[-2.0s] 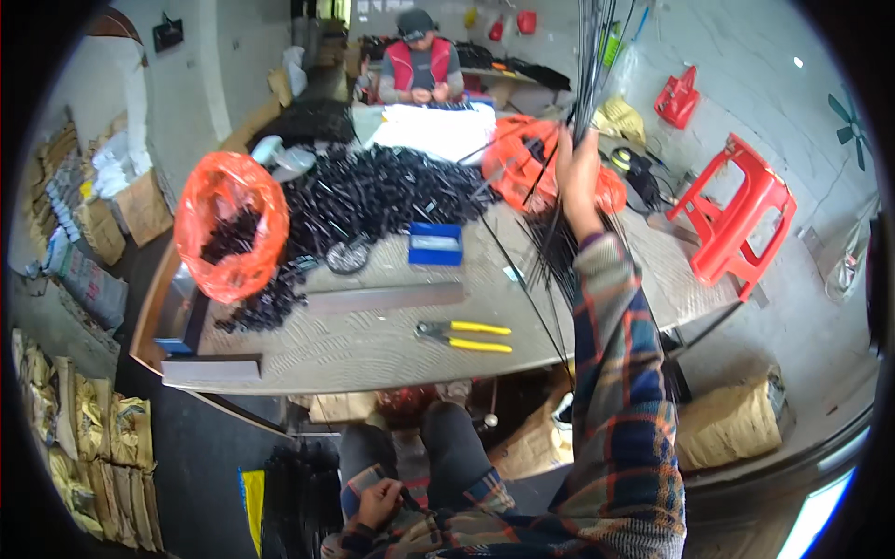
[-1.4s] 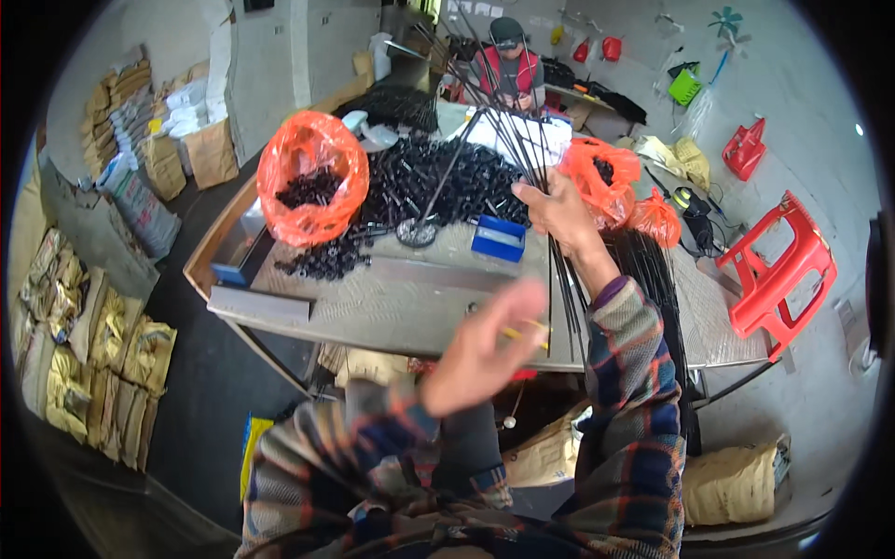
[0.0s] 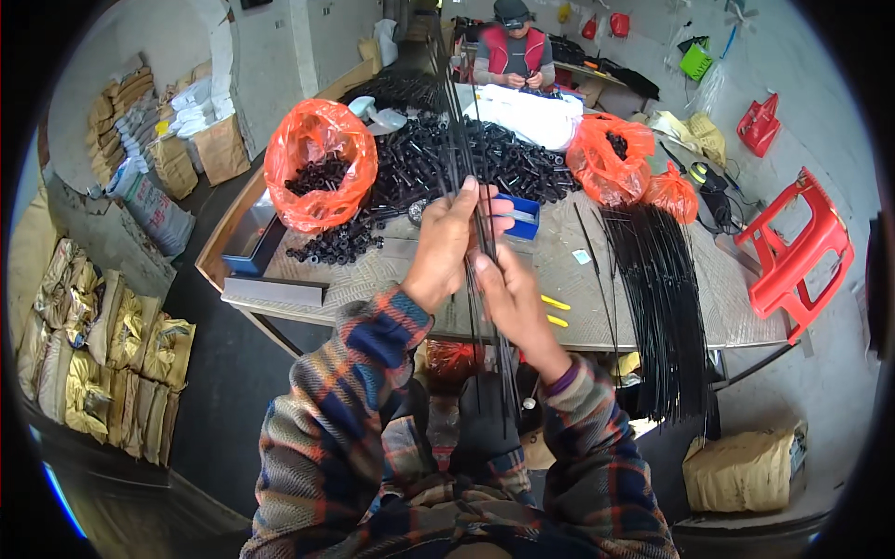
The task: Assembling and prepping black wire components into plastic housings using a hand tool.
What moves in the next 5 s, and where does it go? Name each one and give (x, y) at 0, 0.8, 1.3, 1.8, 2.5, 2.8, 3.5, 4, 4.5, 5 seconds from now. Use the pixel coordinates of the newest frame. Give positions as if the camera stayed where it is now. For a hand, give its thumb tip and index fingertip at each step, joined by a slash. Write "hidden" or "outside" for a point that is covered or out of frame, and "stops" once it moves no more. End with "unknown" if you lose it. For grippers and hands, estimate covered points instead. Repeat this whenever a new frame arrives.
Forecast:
bundle of black wire ribs: (478, 238) (478, 230) (435, 233) (479, 232) (456, 228) (425, 226) (480, 244) (452, 247) (459, 244) (479, 245)
single black wire rib: hidden hidden hidden hidden (540, 242) (600, 196) (604, 271) stops
left hand: (472, 183)/(494, 194) (470, 210)/(489, 203) (436, 197)/(458, 199) (478, 198)/(505, 212) (459, 197)/(475, 200) (429, 193)/(444, 195) (488, 228)/(501, 223) (462, 215)/(481, 219) (487, 234)/(495, 215) (479, 219)/(507, 216)
right hand: (480, 260)/(473, 267) (482, 240)/(494, 240) (544, 178)/(546, 199) (516, 204)/(509, 223) (532, 237)/(516, 244) (601, 144)/(588, 158) (492, 263)/(494, 267) (678, 145)/(661, 153) (494, 253)/(506, 262) (489, 279)/(482, 286)

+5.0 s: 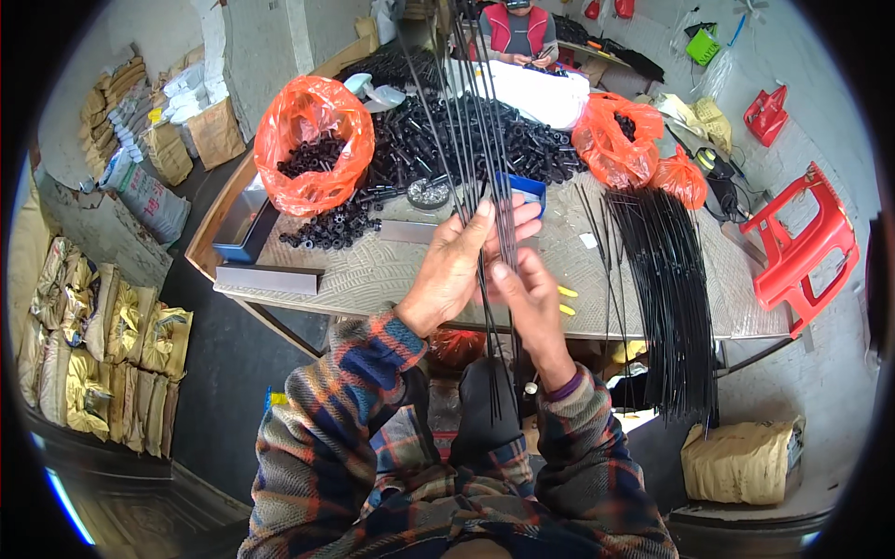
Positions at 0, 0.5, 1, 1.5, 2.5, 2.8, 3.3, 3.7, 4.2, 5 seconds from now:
bundle of black wire ribs: (489, 231) (470, 279) (503, 257) (442, 272) (457, 288) stops
left hand: (491, 202)/(521, 200) (472, 242)/(445, 181) (461, 319)/(466, 313) (419, 216)/(437, 188) (442, 315)/(468, 282) (441, 315)/(469, 279) (438, 328)/(468, 280) (459, 330)/(470, 282) (436, 329)/(469, 281) (438, 334)/(467, 280)
right hand: (499, 267)/(492, 274) (468, 330)/(453, 333) (508, 311)/(485, 309) (436, 361)/(428, 360) (502, 205)/(505, 198) (480, 251)/(485, 229) (480, 245)/(480, 226) (494, 210)/(496, 200) (524, 197)/(525, 194) (493, 201)/(490, 198)

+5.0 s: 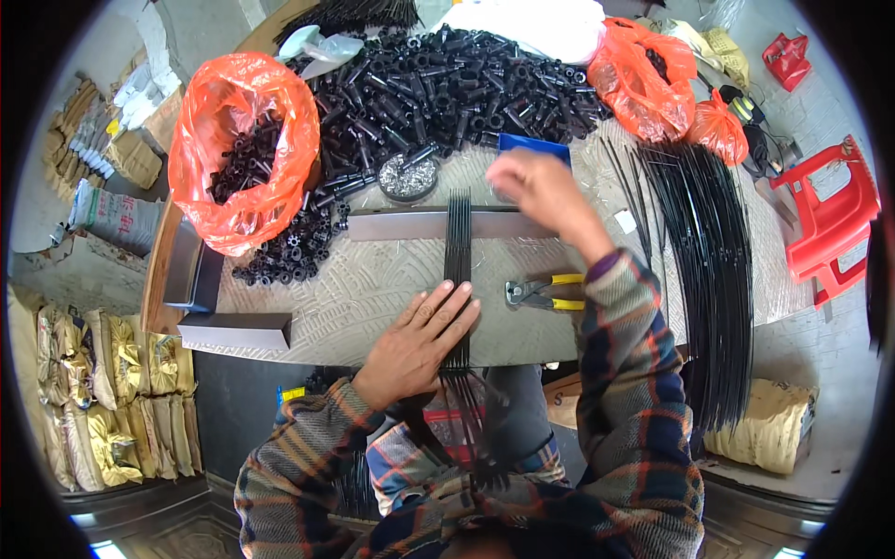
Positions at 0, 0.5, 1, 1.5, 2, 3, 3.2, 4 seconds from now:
thin silver wire: (489, 182) (481, 201) (474, 199) (474, 198) (467, 197) (443, 196) (441, 195) (448, 211)
left hand: (445, 369)/(474, 304) (451, 362)/(470, 300) (451, 359)/(471, 304) (450, 358)/(470, 302) (469, 365)/(473, 302) (461, 369)/(474, 304) (476, 373)/(471, 297) (450, 370)/(469, 318)
right hand: (499, 181)/(495, 176) (511, 203)/(493, 200) (512, 205)/(489, 200) (510, 202)/(491, 200) (503, 199)/(488, 197) (498, 178)/(497, 173) (529, 161)/(532, 162) (520, 146)/(518, 147)

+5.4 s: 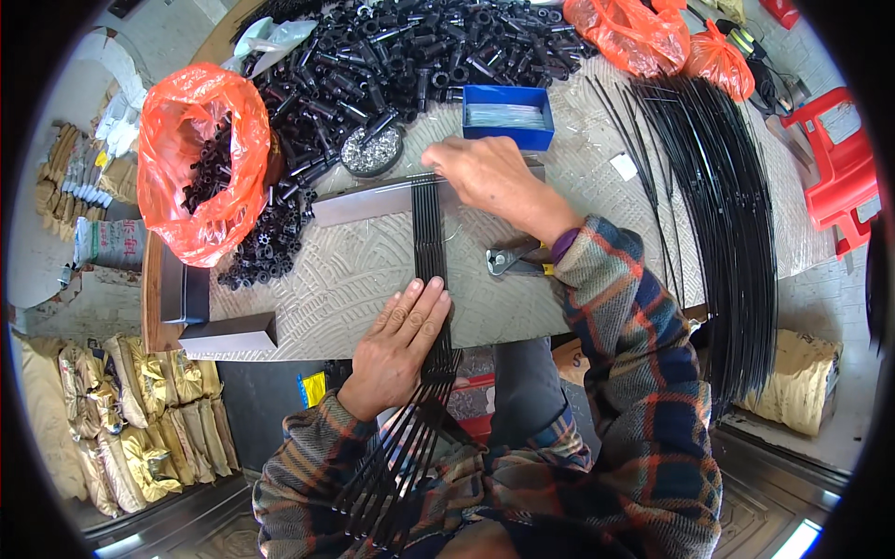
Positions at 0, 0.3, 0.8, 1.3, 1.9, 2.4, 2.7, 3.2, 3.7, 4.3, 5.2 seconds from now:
bundle of black wire ribs: (432, 305) (439, 302) (440, 279) (443, 280) (412, 397) (403, 384) (396, 390) (406, 393) (403, 395) (392, 407) (422, 372)
thin silver wire: hidden hidden hidden hidden hidden hidden (513, 337) (458, 377) (451, 381) (447, 399) (445, 419)
left hand: (452, 365)/(442, 297) (458, 361)/(448, 292) (443, 327)/(448, 279) (468, 350)/(453, 280) (436, 397)/(456, 341) (441, 402)/(462, 354) (447, 412)/(465, 380) (445, 404)/(458, 363) (439, 398)/(456, 368) (453, 423)/(469, 385) (468, 380)/(480, 305)
right hand: (446, 169)/(436, 164) (458, 163)/(458, 160) (502, 100)/(507, 103) (508, 90)/(507, 89) (548, 231)/(543, 219) (502, 75)/(505, 79) (531, 292)/(513, 301) (533, 376)/(476, 399) (529, 374)/(474, 401) (510, 382)/(486, 415) (471, 495)/(449, 507)

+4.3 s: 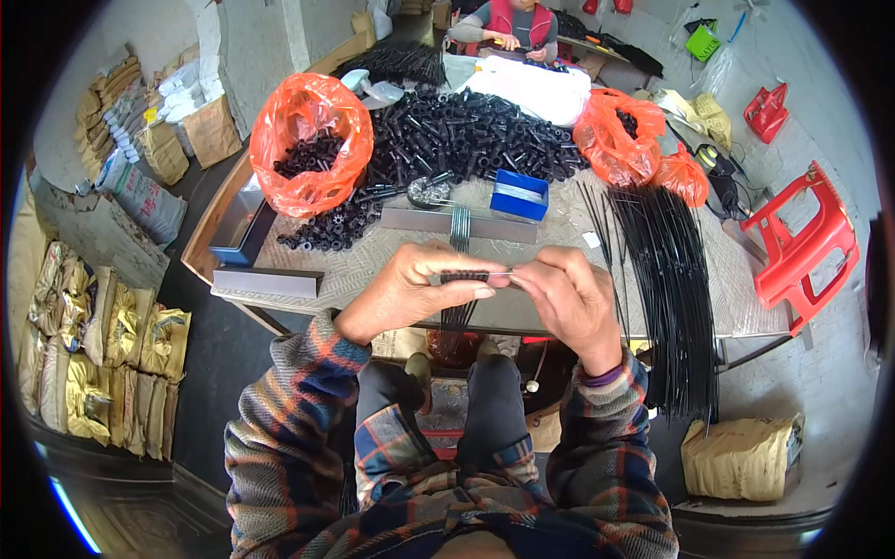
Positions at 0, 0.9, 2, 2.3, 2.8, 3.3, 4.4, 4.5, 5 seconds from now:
bundle of black wire ribs: (459, 282) (457, 305) (451, 362) (456, 377) (476, 421) (477, 438) (449, 413) stops
thin silver wire: hidden hidden (455, 335) (457, 349) (460, 414) (478, 380) (454, 360) stops
thin silver wire: (496, 273) (461, 348) hidden hidden (480, 416) (486, 389) (453, 367) stops
long black plastic sleeve: hidden hidden hidden hidden hidden hidden hidden (434, 181) (398, 176)
left hand: (492, 297)/(507, 270) (465, 360)/(490, 294) (441, 419)/(446, 400) (462, 431)/(469, 419) (483, 430)/(496, 423) (486, 395)/(497, 392) (460, 376)/(474, 372) stops
right hand: (526, 277)/(522, 265) (496, 352)/(489, 336) (451, 466)/(446, 458) (448, 434)/(445, 422) (483, 436)/(469, 414) (427, 376)/(424, 363) (441, 179)/(438, 180) (438, 180)/(436, 181) (383, 187)/(384, 183)

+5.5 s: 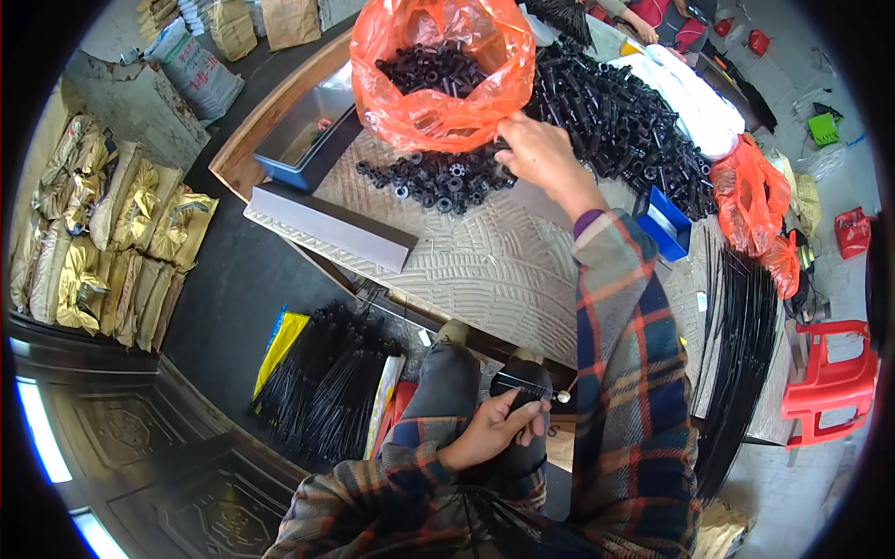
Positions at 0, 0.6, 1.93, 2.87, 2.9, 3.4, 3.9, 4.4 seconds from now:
bundle of black wire ribs: (506, 447) (516, 466) (526, 489) (523, 482) (524, 482) (521, 490) (516, 490) (517, 482)
thin silver wire: (524, 382) (548, 397) (563, 430) (549, 422) (549, 423) (538, 428) (529, 434) (541, 422)
thin silver wire: (526, 391) (551, 408) (564, 438) (553, 428) (553, 428) (541, 433) (532, 437) (545, 425)
long black plastic sleeve: (506, 143) (606, 366) (593, 404) (560, 439) (561, 440) (548, 453) (537, 457) (624, 432)
short black plastic hub: (499, 150) (569, 380) (559, 424) (528, 416) (529, 417) (520, 418) (510, 420) (534, 413)
left hand: (540, 406)/(552, 408) (528, 401)/(538, 404) (547, 444)/(541, 421) (530, 441)/(525, 418) (530, 443)/(526, 419) (515, 440)/(515, 422) (505, 441)/(511, 422) (528, 434)/(541, 409)
right hand: (512, 158)/(513, 137) (573, 382)/(569, 369) (564, 420)/(551, 409) (526, 443)/(533, 431) (527, 444)/(534, 434) (522, 447)/(528, 435) (512, 451)/(516, 438) (657, 413)/(616, 403)

